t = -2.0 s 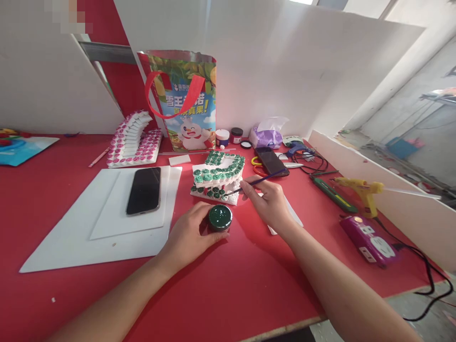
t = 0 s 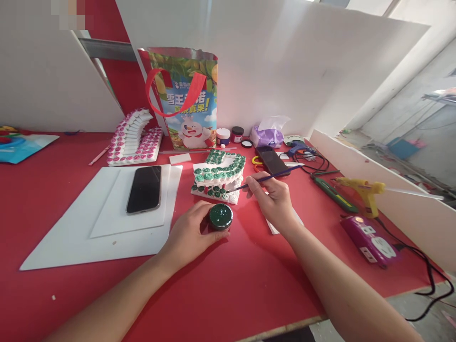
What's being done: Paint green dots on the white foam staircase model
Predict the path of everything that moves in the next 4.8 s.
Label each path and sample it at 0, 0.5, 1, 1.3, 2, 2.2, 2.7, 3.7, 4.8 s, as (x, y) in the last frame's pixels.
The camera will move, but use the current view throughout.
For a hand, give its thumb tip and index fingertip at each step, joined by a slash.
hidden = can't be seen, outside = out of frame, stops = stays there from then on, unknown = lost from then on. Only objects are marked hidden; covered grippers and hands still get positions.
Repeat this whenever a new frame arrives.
blue paintbrush: (262, 180) (256, 182) (259, 180) (255, 182) (258, 181) (255, 182) (256, 182) (275, 177) (266, 178)
right hand: (248, 177)/(247, 188) (243, 180)/(242, 190) (246, 178)/(246, 189) (241, 182)/(239, 190) (244, 182)/(243, 192) (243, 182)/(242, 191) (243, 183)/(242, 194) (260, 176)/(257, 188) (249, 177)/(249, 189)

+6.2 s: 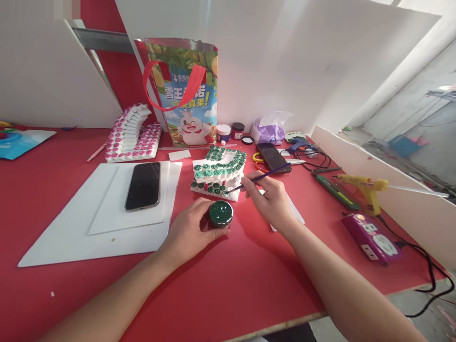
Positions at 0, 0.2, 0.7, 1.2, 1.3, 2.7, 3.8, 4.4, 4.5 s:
blue paintbrush: (257, 179) (259, 178) (257, 179) (254, 180) (255, 180) (254, 183) (257, 180) (270, 174) (280, 172)
right hand: (244, 178)/(243, 189) (245, 178)/(243, 189) (244, 179)/(242, 190) (242, 181)/(240, 189) (242, 181)/(240, 189) (237, 185)/(233, 191) (245, 181)/(242, 191) (254, 175)/(251, 185) (263, 172)/(258, 184)

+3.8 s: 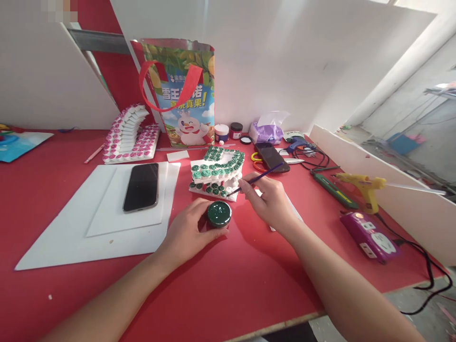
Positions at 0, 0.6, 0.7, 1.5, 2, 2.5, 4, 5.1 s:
blue paintbrush: (254, 180) (267, 174) (277, 172) (274, 173) (258, 175) (256, 176) (260, 174) (257, 177)
right hand: (243, 181)/(240, 191) (251, 175)/(249, 184) (261, 172)/(255, 183) (259, 173)/(256, 184) (245, 174)/(244, 185) (243, 175)/(243, 187) (245, 175)/(244, 186) (243, 177)/(242, 188)

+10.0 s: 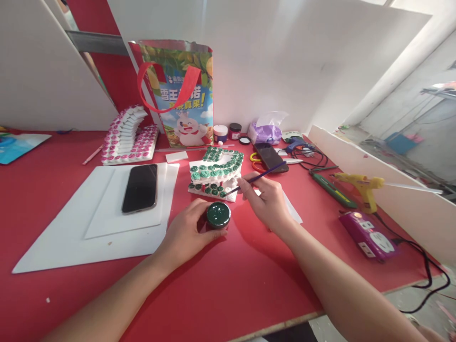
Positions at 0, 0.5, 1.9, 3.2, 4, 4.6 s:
left hand: (229, 228)/(220, 212) (228, 228)/(219, 212) (227, 228)/(219, 213) (227, 228)/(219, 211) (228, 226)/(221, 207) (225, 227)/(218, 202)
right hand: (240, 179)/(239, 190) (242, 177)/(240, 187) (240, 179)/(239, 188) (243, 173)/(243, 182) (253, 164)/(254, 177) (247, 168)/(248, 181)

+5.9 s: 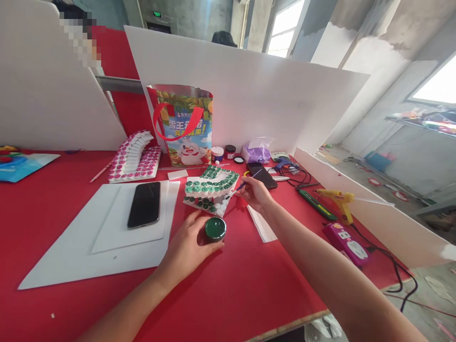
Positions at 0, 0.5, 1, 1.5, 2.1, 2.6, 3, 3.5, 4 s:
blue paintbrush: (246, 184) (243, 188) (244, 191) (265, 179) (257, 192) (249, 198) (249, 183) (241, 188) (236, 192)
left hand: (220, 240)/(216, 221) (217, 236)/(212, 218) (221, 241)/(211, 226) (226, 244)/(216, 230) (226, 245)/(216, 229) stops
right hand: (239, 176)/(243, 182) (238, 177)/(242, 184) (239, 181)/(242, 188) (263, 177)/(263, 180) (239, 199)/(238, 208) (231, 206)/(233, 218) (237, 184)/(241, 191) (238, 182)/(238, 190) (226, 192)/(225, 201)

